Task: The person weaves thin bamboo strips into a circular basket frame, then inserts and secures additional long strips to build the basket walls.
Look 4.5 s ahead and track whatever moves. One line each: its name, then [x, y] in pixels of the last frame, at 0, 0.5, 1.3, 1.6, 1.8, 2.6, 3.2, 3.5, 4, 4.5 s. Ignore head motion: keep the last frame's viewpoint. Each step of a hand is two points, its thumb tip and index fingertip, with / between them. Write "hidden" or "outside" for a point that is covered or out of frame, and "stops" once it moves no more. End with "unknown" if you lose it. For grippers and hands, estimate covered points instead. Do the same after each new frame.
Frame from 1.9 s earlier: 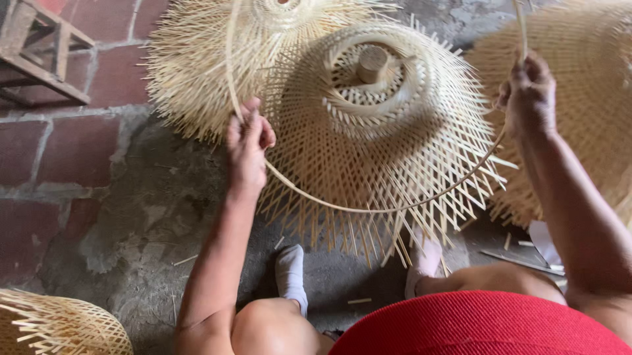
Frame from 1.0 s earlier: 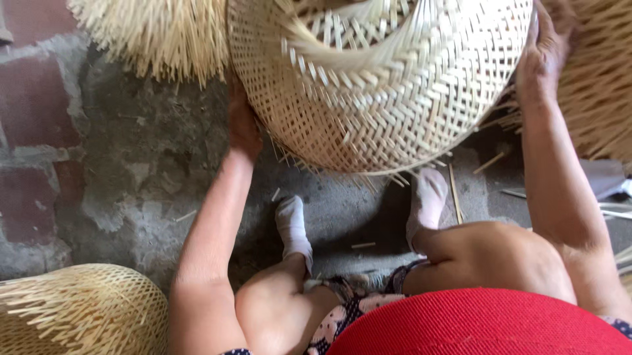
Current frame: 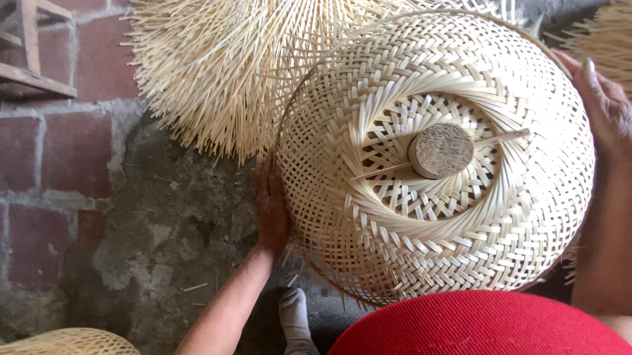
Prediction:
woven bamboo basket on a wooden mold: [434, 158] [440, 163] [435, 178] [430, 179] [425, 176] [423, 174] [423, 176] [424, 180] [422, 187] [419, 192]
left hand: [274, 175]/[269, 153] [275, 158]/[271, 135] [301, 106]/[320, 94] [282, 139]/[287, 129] [271, 184]/[282, 169] [294, 185]/[280, 149] [285, 111]/[297, 100] [314, 107]/[329, 84] [326, 71]/[340, 69] [344, 53]/[365, 64]
right hand: [594, 67]/[569, 55] [566, 103]/[553, 71] [556, 83]/[545, 70] [557, 78]/[532, 64] [556, 73]/[529, 56] [540, 85]/[528, 58] [537, 89]/[528, 63] [548, 78]/[525, 67] [516, 110]/[512, 79] [514, 120]/[509, 84]

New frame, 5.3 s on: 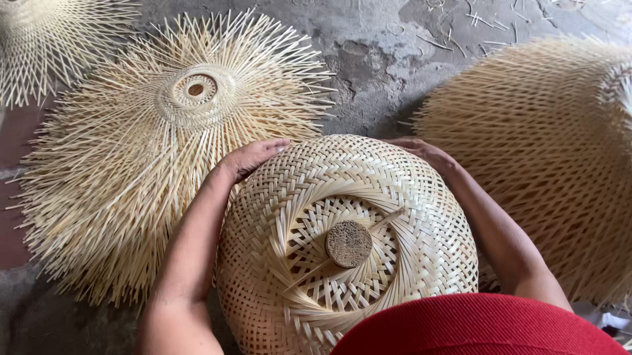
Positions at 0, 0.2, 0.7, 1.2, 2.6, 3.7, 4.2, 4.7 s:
woven bamboo basket on a wooden mold: [346, 245] [347, 244] [344, 243] [349, 236] [349, 237] [333, 239] [350, 230] [353, 234]
left hand: [287, 147]/[295, 140] [288, 140]/[291, 139] [237, 158]/[233, 151] [228, 240]/[242, 232] [250, 163]/[261, 155] [211, 226]/[210, 225] [224, 271]/[227, 265] [229, 259]/[233, 254]
right hand: [394, 150]/[377, 140] [384, 154]/[368, 135] [393, 149]/[378, 137] [408, 144]/[397, 136] [404, 163]/[393, 142] [435, 184]/[423, 179] [439, 172]/[433, 151] [452, 168]/[451, 157]

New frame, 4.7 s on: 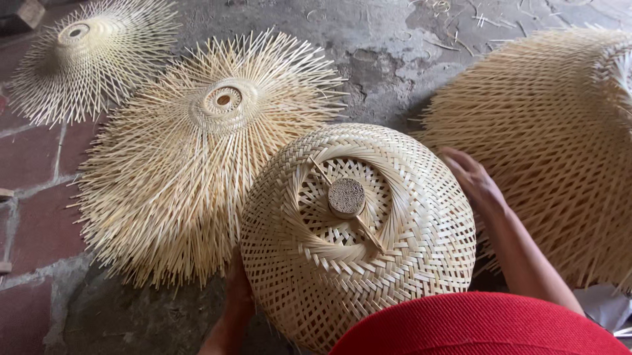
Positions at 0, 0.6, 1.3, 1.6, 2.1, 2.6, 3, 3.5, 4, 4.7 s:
woven bamboo basket on a wooden mold: [355, 227] [353, 216] [360, 219] [358, 224] [361, 228] [357, 230] [360, 231] [353, 218] [336, 238] [277, 317]
left hand: [238, 250]/[242, 249] [231, 232]/[244, 227] [262, 223]/[243, 198] [248, 186]/[266, 184] [268, 162]/[280, 158] [271, 149]/[284, 151] [276, 155]/[274, 157] [231, 217]/[245, 216] [153, 234]/[176, 216] outside
right hand: [448, 163]/[447, 155] [443, 187]/[439, 165] [434, 162]/[425, 140] [433, 155]/[424, 138] [430, 164]/[421, 146] [426, 169]/[419, 148] [430, 152]/[423, 148] [447, 165]/[434, 173] [446, 178]/[430, 179] [415, 192]/[394, 193]

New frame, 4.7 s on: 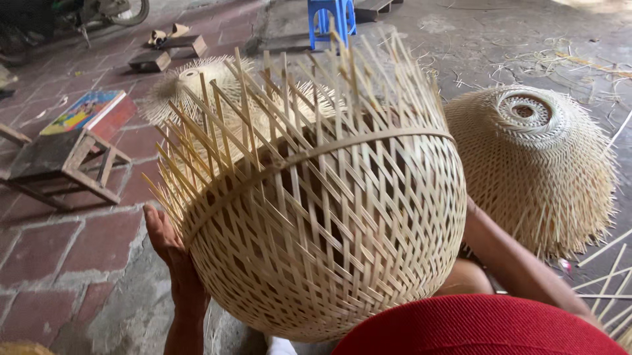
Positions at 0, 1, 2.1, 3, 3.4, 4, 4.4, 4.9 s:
woven bamboo basket on a wooden mold: [321, 202] [368, 278] [369, 292] [355, 288] [356, 286] [355, 285] [364, 293] [370, 298]
thin bamboo hoop: [316, 151] [371, 284] [374, 295] [359, 284] [361, 282] [359, 286] [384, 286] [379, 292]
left hand: [166, 245]/[146, 213] [270, 298]/[246, 269] [272, 289]/[254, 269] [270, 298]/[255, 276] [271, 295]/[256, 271] [306, 284]/[295, 271] [376, 281]/[365, 269] [366, 283]/[362, 268]
right hand: [416, 150]/[404, 156] [407, 247]/[404, 254] [441, 233]/[438, 241] [378, 312]/[384, 307] [379, 306]/[384, 305] [400, 281]/[406, 281] [402, 270]/[405, 268] [385, 270]/[381, 264]

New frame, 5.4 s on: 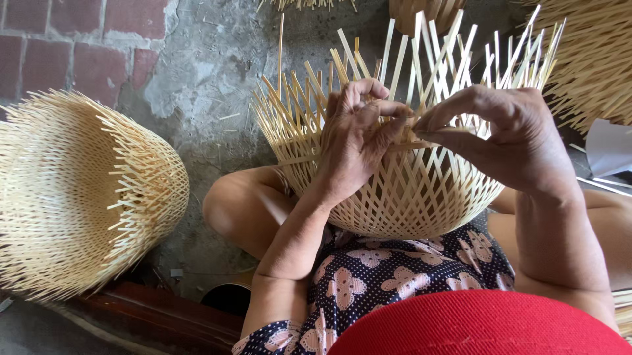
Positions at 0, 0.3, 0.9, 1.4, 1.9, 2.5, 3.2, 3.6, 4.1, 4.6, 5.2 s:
woven bamboo basket on a wooden mold: [395, 153] [401, 150] [402, 147] [389, 145] [382, 144] [382, 143] [379, 136] [367, 133] [359, 128] [352, 125] [341, 125]
thin bamboo hoop: [407, 146] [404, 146] [406, 141] [395, 137] [385, 136] [382, 133] [376, 126] [364, 124] [348, 123] [342, 120] [339, 118]
left hand: [405, 129]/[403, 115] [409, 140]/[398, 127] [400, 135]/[392, 127] [401, 105]/[369, 50] [380, 106]/[370, 93] [365, 105]/[358, 101] [351, 106]/[338, 101] [333, 84]/[322, 60] [316, 99]/[308, 91] [318, 117]/[308, 107] [328, 103]/[314, 90]
right hand: [434, 151]/[464, 90] [403, 138]/[406, 102] [405, 133]/[410, 113] [425, 139]/[438, 100] [393, 116]/[388, 95] [376, 120]/[396, 102] [369, 123]/[371, 93] [371, 96]/[377, 90] [356, 119]/[360, 90] [337, 106]/[358, 89] [330, 89]/[339, 83]

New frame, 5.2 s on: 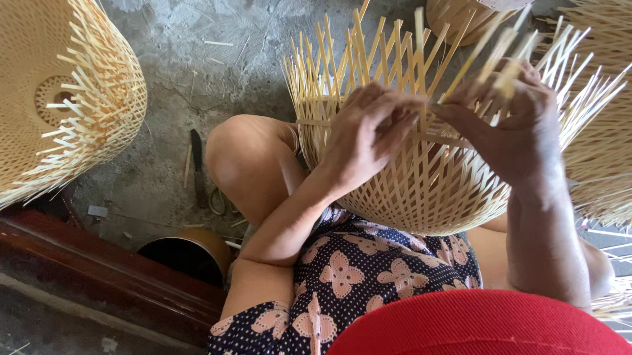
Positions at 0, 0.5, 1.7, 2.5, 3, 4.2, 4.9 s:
woven bamboo basket on a wooden mold: [425, 146] [423, 151] [422, 152] [438, 153] [445, 157] [427, 158] [427, 158]
thin bamboo hoop: [427, 138] [423, 142] [407, 139] [443, 154] [443, 153] [429, 159] [429, 161]
left hand: [416, 116]/[419, 99] [420, 143]/[415, 127] [398, 94]/[391, 74] [413, 134]/[416, 125] [387, 91]/[383, 70] [405, 179]/[398, 176] [416, 188]/[410, 184]
right hand: [440, 108]/[452, 107] [411, 126]/[425, 110] [404, 124]/[424, 107] [476, 151]/[489, 107] [492, 98]/[505, 88] [456, 217]/[471, 196] [429, 195]/[437, 195]

